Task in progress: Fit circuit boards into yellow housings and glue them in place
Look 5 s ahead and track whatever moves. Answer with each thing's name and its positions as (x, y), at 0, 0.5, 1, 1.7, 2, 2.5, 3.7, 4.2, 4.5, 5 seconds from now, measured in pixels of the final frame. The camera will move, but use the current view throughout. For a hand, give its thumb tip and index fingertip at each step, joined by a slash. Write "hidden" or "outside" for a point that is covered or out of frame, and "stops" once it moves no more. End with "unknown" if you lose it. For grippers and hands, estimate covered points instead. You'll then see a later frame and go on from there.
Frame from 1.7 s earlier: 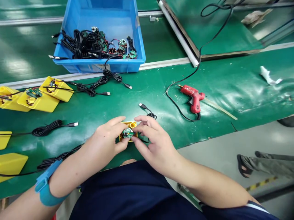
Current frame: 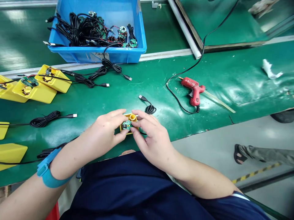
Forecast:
left hand: (127, 128)/(131, 122) (126, 127)/(131, 126) (125, 128)/(130, 125) (125, 128)/(128, 128) (126, 127)/(129, 127) (125, 129)/(126, 131) (125, 130)/(124, 132) (123, 128)/(126, 129) (124, 127)/(129, 125) (125, 127)/(130, 125)
right hand: (135, 127)/(128, 127) (134, 131)/(126, 127) (134, 135)/(125, 130) (146, 127)/(141, 122) (144, 126)/(137, 126) (140, 131)/(139, 135) (209, 105)/(211, 108) (160, 116)/(152, 122) (155, 117)/(149, 118) (152, 117)/(150, 121)

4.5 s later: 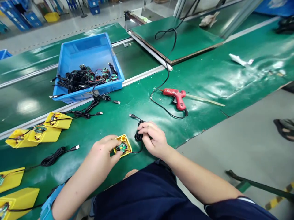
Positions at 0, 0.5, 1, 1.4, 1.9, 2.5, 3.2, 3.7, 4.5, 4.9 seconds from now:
right hand: (145, 134)/(139, 136) (141, 135)/(140, 139) (127, 149)/(126, 152) (124, 150)/(123, 155) (125, 149)/(124, 154) (129, 155)/(123, 156) unknown

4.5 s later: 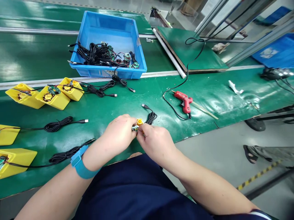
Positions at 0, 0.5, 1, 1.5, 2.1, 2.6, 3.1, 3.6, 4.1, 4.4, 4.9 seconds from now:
right hand: (141, 130)/(142, 135) (170, 169)/(182, 178) unknown

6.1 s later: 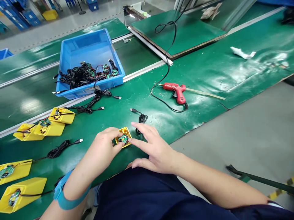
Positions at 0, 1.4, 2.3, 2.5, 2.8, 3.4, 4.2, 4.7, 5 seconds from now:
yellow housing with circuit board and USB cable: (124, 138) (124, 138) (123, 139) (123, 139) (123, 139) (123, 139) (127, 140) (72, 200) outside
left hand: (123, 141)/(126, 139) (123, 142)/(124, 138) (121, 149)/(123, 138) (121, 147)/(123, 138) (122, 148)/(123, 140) (123, 150)/(124, 138) (131, 153)/(123, 129) (75, 210)/(62, 194) outside
right hand: (132, 167)/(130, 141) (136, 154)/(133, 137) (129, 156)/(126, 139) (129, 157)/(126, 139) (128, 158)/(125, 138) (131, 157)/(126, 142) (153, 127)/(140, 122) (115, 161)/(113, 160) (75, 195)/(80, 189)

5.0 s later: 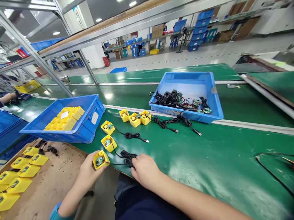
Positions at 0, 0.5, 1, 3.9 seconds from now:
yellow housing with circuit board and USB cable: (101, 160) (100, 148) stops
yellow housing with circuit board and USB cable: (108, 128) (108, 128) (108, 128) (129, 121)
left hand: (104, 165)/(101, 154) (101, 152)/(94, 140) (177, 184)/(178, 167) (126, 119)/(136, 115)
right hand: (135, 170)/(137, 169) (135, 149)/(135, 149) (155, 161)/(153, 165) (208, 184)/(202, 178)

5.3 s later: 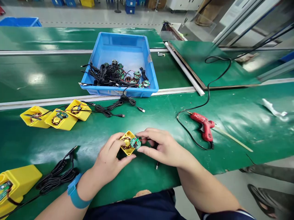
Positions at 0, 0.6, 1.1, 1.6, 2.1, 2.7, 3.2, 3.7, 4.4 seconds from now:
yellow housing with circuit board and USB cable: (129, 143) (128, 141) (129, 142) (132, 145) (132, 146) (133, 148) (135, 150) (136, 150) (137, 151)
left hand: (131, 154)/(127, 146) (131, 150)/(129, 148) (132, 152)/(131, 146) (135, 155)/(131, 147) (138, 158)/(129, 133) (138, 153)/(126, 136) (138, 164)/(135, 146) (135, 154)/(139, 146) (137, 157)/(140, 146)
right hand: (139, 150)/(135, 138) (136, 153)/(133, 141) (139, 150)/(135, 139) (134, 151)/(131, 141) (136, 152)/(135, 140) (133, 155)/(140, 148) (140, 157)/(135, 155) (141, 169)/(142, 160) (145, 160)/(140, 152)

